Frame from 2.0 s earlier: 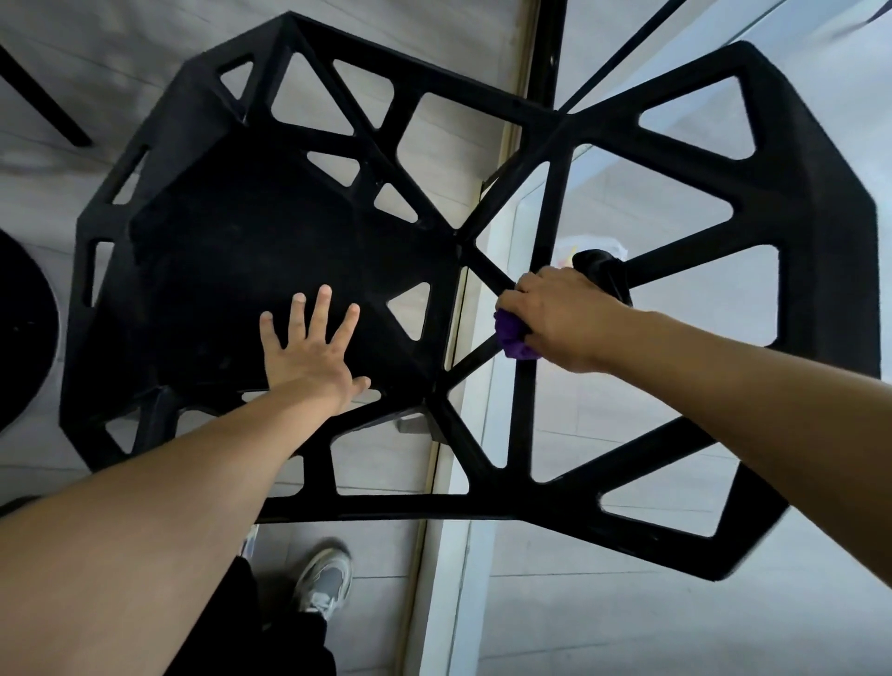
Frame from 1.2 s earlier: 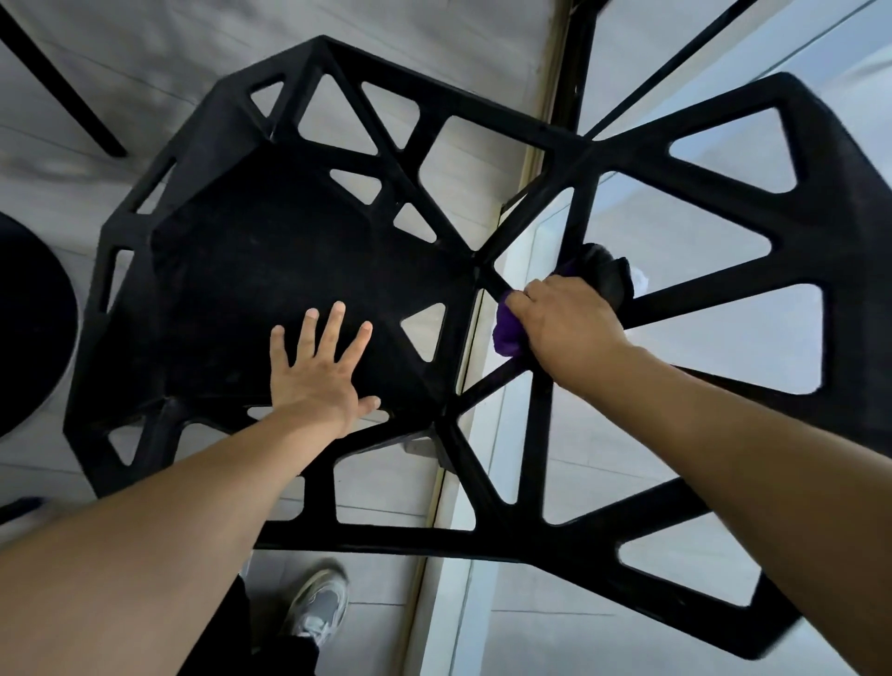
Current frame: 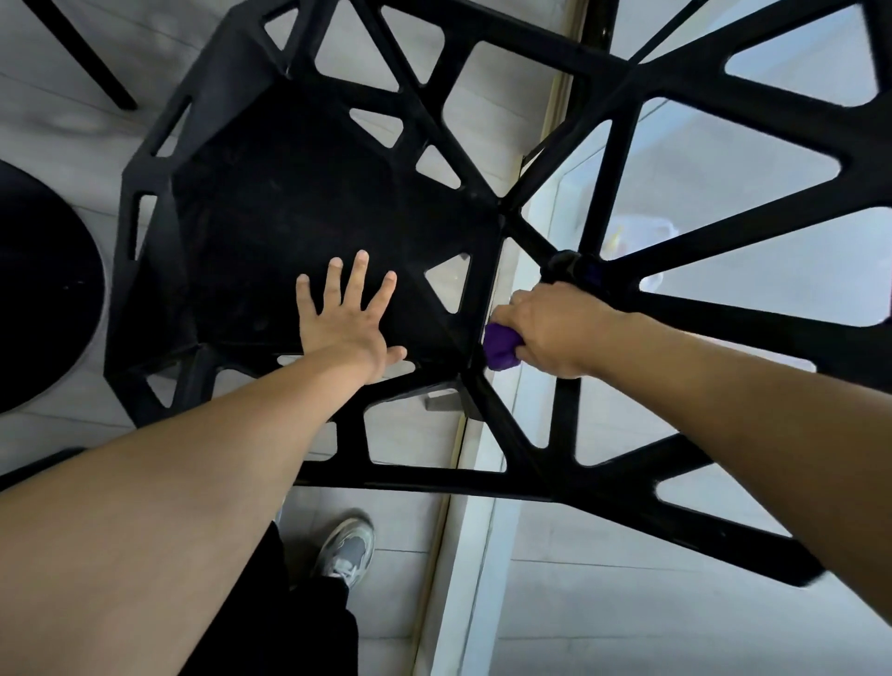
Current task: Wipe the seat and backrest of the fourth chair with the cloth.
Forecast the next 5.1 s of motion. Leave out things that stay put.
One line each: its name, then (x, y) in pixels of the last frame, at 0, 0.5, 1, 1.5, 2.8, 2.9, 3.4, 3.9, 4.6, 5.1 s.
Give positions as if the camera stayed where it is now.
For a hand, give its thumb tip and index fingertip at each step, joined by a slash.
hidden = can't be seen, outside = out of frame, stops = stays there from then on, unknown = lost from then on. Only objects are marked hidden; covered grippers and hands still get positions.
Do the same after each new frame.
purple and dark gray cloth: (530, 321) (489, 336) (485, 239) (523, 238) (492, 338) (493, 338) (548, 424) (572, 360) (680, 252) outside
right hand: (513, 339)/(498, 324) (484, 354)/(462, 320) (476, 259)/(474, 218) (513, 258)/(496, 221) (482, 357)/(458, 333) (482, 359)/(460, 334) (531, 458)/(496, 405) (550, 362)/(528, 325) (647, 281)/(624, 231) (888, 231)/outside

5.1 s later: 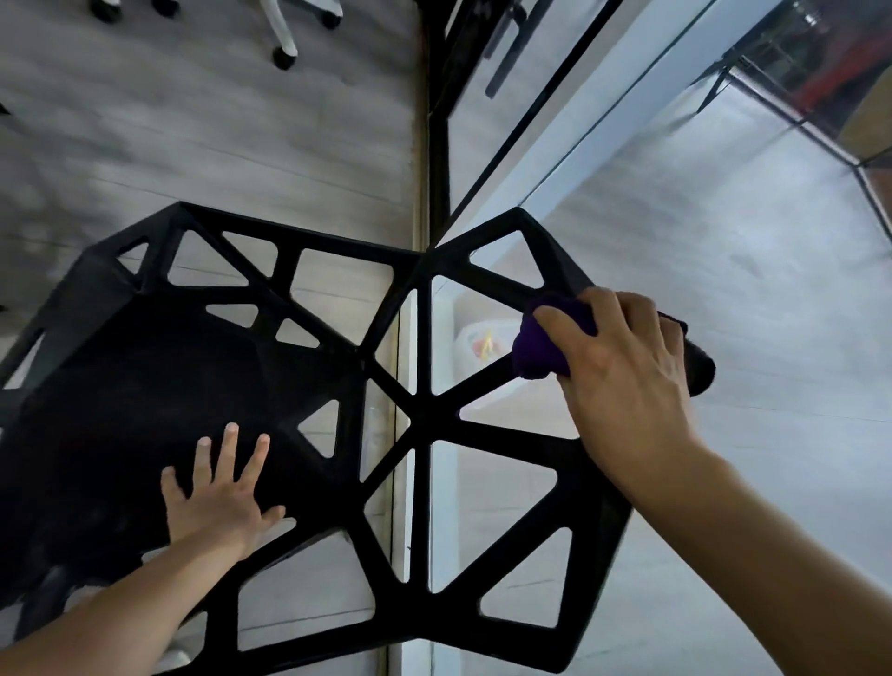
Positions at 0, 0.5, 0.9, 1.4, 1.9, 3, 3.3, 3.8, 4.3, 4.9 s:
purple and dark gray cloth: (592, 342) (457, 248) (429, 264) (447, 267) (493, 306) (367, 464) (359, 527) (425, 553) (414, 440) (442, 394)
right hand: (575, 368)/(554, 315) (442, 275)/(421, 246) (410, 294)/(402, 269) (440, 293)/(430, 263) (471, 331)/(472, 292) (357, 494)/(343, 463) (334, 554)/(335, 518) (402, 609)/(389, 556) (419, 463)/(400, 416) (432, 427)/(422, 385)

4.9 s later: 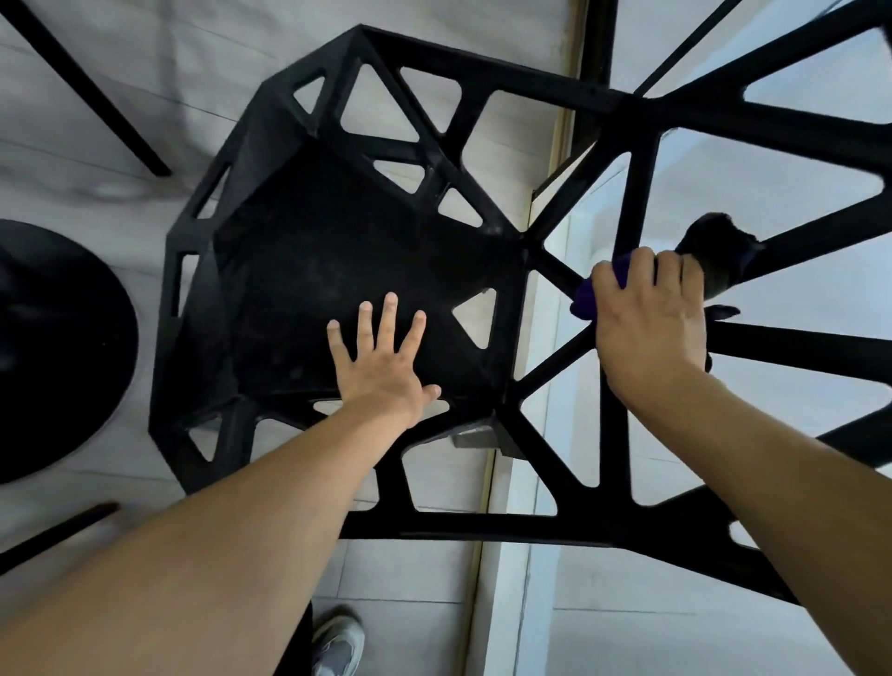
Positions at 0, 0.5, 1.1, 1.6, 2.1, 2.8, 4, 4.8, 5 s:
purple and dark gray cloth: (648, 283) (488, 247) (390, 219) (296, 309) (347, 307) (259, 189) (417, 246) (457, 243) (478, 237)
left hand: (440, 379)/(417, 305) (430, 377)/(414, 303) (241, 305)/(232, 245) (183, 320)/(208, 246) (169, 331)/(181, 267) (259, 341)/(172, 280) (316, 273)/(317, 215) (326, 283)/(322, 227) (331, 279)/(328, 225)
right hand: (626, 323)/(620, 270) (478, 276)/(481, 227) (365, 245)/(383, 195) (266, 340)/(265, 276) (299, 328)/(324, 276) (235, 206)/(240, 154) (390, 255)/(423, 221) (435, 258)/(465, 222) (450, 244)/(485, 217)

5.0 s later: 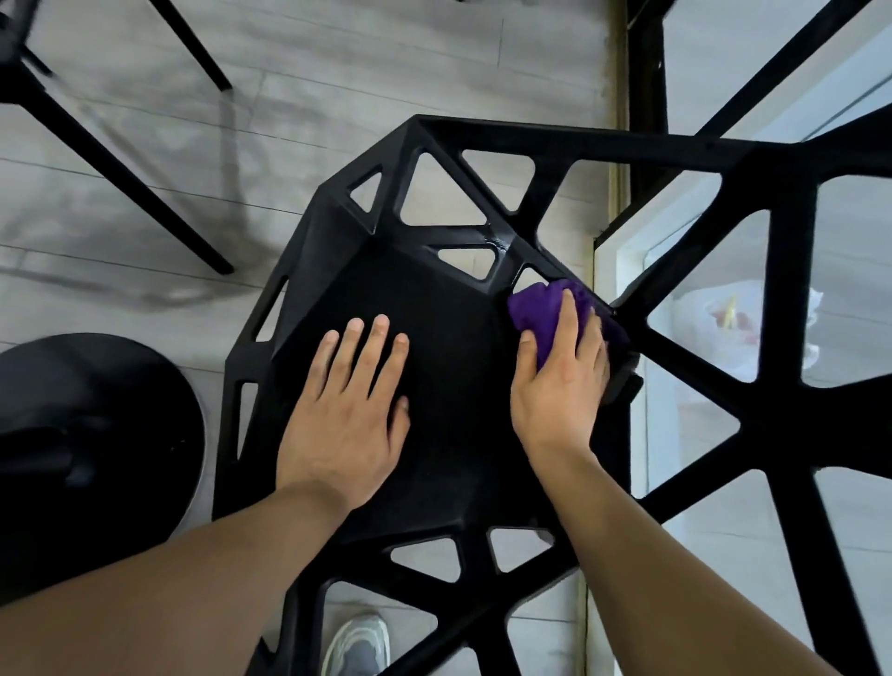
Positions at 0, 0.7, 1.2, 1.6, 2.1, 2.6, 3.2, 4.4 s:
purple and dark gray cloth: (563, 325) (564, 329) (466, 403) (323, 479) (354, 338) (376, 378) (325, 343) (452, 403)
left hand: (399, 397)/(391, 333) (391, 393)/(388, 333) (278, 424)/(294, 363) (204, 558)/(212, 514) (254, 553)/(249, 483) (319, 517)/(282, 437) (311, 498)/(270, 425) (203, 571)/(230, 480)
right hand: (531, 336)/(568, 300) (539, 340)/(571, 297) (438, 421)/(471, 369) (284, 510)/(310, 433) (326, 356)/(351, 300) (348, 402)/(369, 343) (302, 377)/(305, 312) (418, 416)/(453, 366)

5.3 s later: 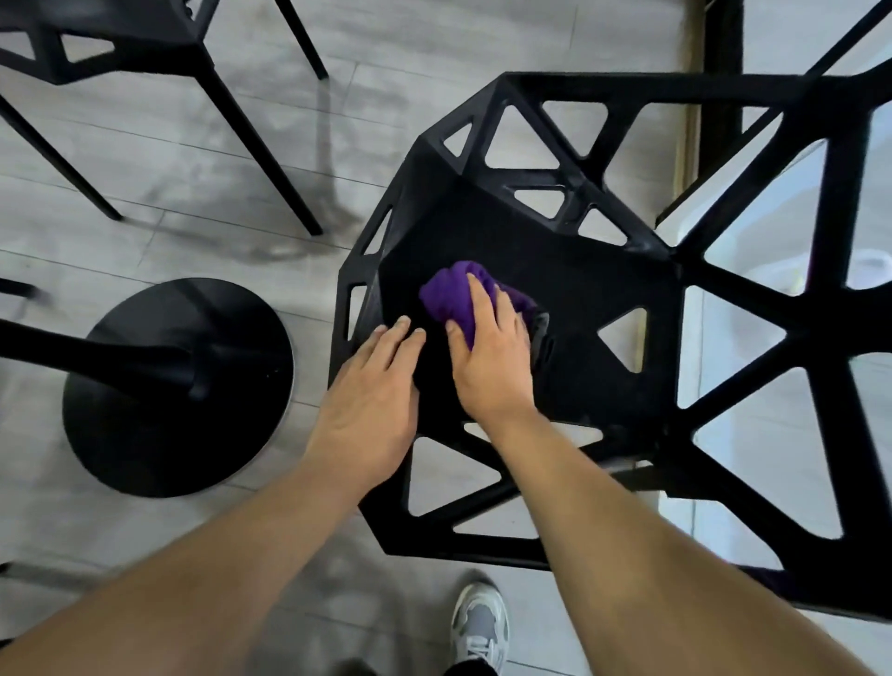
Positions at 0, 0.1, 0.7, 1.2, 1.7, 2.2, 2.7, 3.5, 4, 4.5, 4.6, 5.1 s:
purple and dark gray cloth: (477, 304) (486, 335) (568, 353) (633, 329) (562, 238) (553, 265) (495, 380) (541, 410) (565, 429) (530, 494) (537, 480) (629, 330)
left hand: (407, 378)/(416, 324) (412, 376)/(417, 324) (459, 397)/(447, 332) (515, 369)/(506, 288) (507, 358)/(503, 287) (416, 365)/(422, 307) (406, 379)/(422, 316) (426, 403)/(438, 353) (439, 411)/(440, 351) (441, 411)/(442, 351) stops
right hand: (455, 333)/(479, 290) (463, 352)/(488, 308) (539, 366)/(573, 322) (603, 334)/(640, 302) (541, 255)/(557, 210) (519, 294)/(541, 246) (498, 404)/(476, 346) (539, 427)/(514, 377) (557, 430)/(538, 402) (518, 482)/(495, 475) (544, 469)/(522, 461) (629, 346)/(642, 301)

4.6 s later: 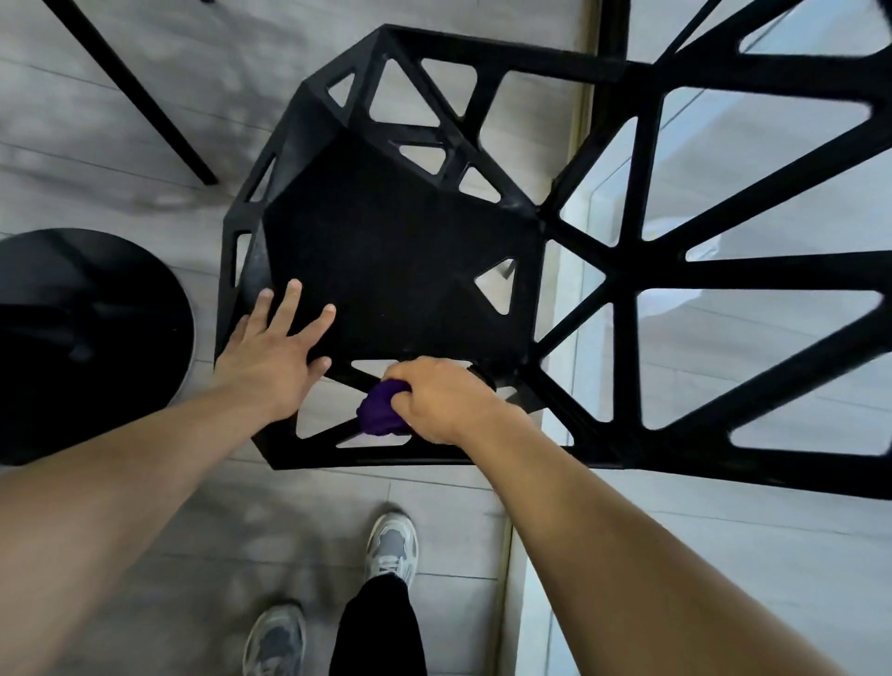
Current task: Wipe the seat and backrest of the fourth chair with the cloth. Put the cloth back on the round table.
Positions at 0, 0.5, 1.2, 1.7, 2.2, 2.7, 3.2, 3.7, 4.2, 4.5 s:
purple and dark gray cloth: (407, 404) (490, 278) (492, 259) (465, 279) (280, 311) outside hidden hidden hidden hidden
left hand: (328, 351)/(329, 297) (331, 347)/(325, 294) (356, 347)/(356, 292) (366, 353)/(372, 302) (231, 366)/(227, 331) outside unknown
right hand: (412, 394)/(396, 390) (488, 291)/(501, 253) (478, 278)/(483, 230) (463, 293)/(476, 252) (275, 325)/(289, 267) outside unknown

